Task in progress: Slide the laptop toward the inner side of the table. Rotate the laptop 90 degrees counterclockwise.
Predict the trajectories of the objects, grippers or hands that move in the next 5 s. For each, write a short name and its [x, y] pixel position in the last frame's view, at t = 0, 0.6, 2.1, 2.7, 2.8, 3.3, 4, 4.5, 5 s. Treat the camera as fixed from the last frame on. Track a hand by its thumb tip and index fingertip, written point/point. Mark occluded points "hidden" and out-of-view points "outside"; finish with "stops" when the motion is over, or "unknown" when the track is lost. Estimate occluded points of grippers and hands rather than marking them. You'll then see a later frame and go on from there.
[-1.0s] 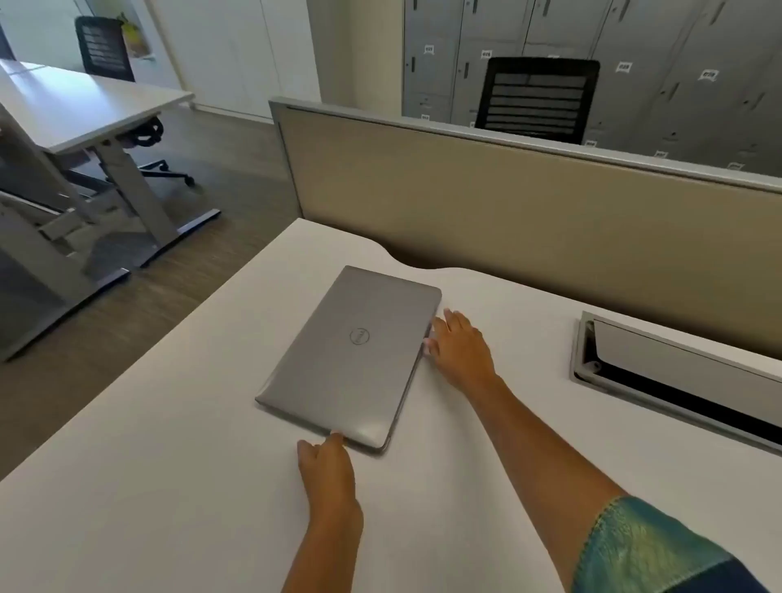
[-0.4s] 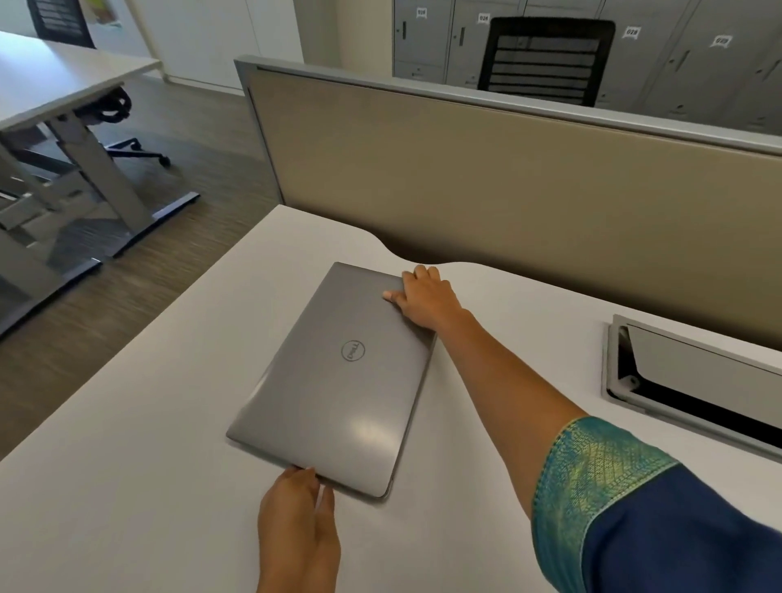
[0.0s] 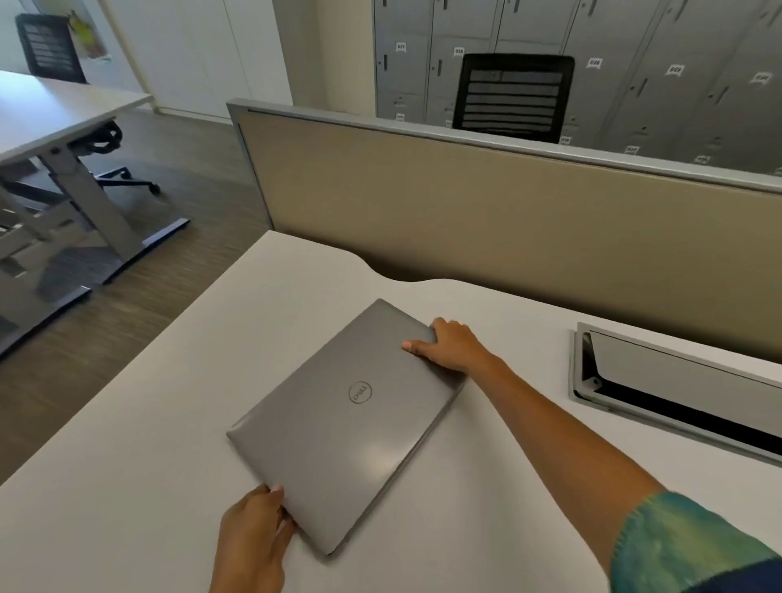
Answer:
silver Dell laptop: [359, 394] [584, 569] outside outside outside outside outside outside outside
left hand: [283, 486]/[291, 478] outside/[420, 572] outside outside outside outside outside outside outside/[770, 577]
right hand: [403, 344]/[433, 338] [654, 521]/[678, 518] outside outside outside outside outside outside outside

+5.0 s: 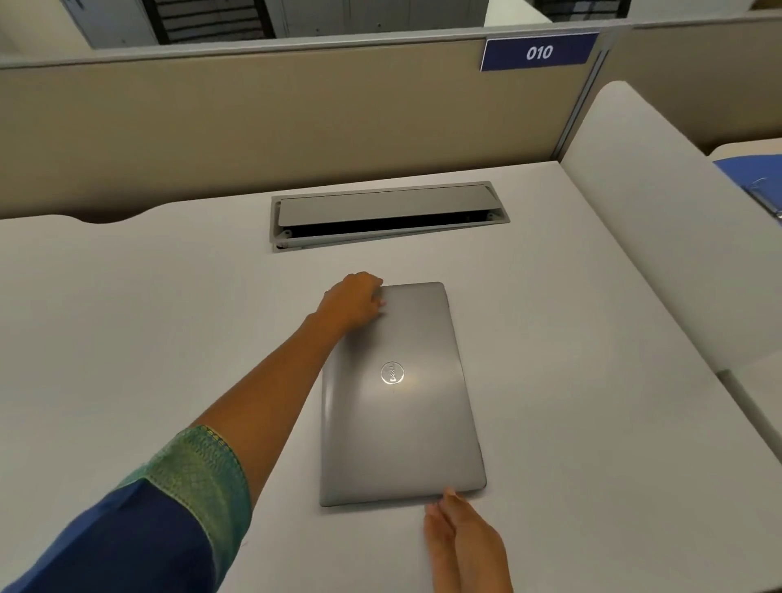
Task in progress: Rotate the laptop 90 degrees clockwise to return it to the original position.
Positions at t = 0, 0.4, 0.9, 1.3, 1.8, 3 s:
silver Dell laptop: [392, 375] [392, 375] [376, 385] [394, 383] [406, 388] [411, 398]
left hand: [379, 300]/[373, 292] [388, 297]/[381, 290] [339, 312]/[326, 305] [298, 356]/[296, 361] [306, 387]/[303, 393] [311, 404]/[301, 407]
right hand: [436, 490]/[432, 495] [429, 492]/[426, 499] [452, 463]/[452, 450] [490, 385]/[493, 379] [492, 366]/[496, 357] [495, 372]/[497, 357]

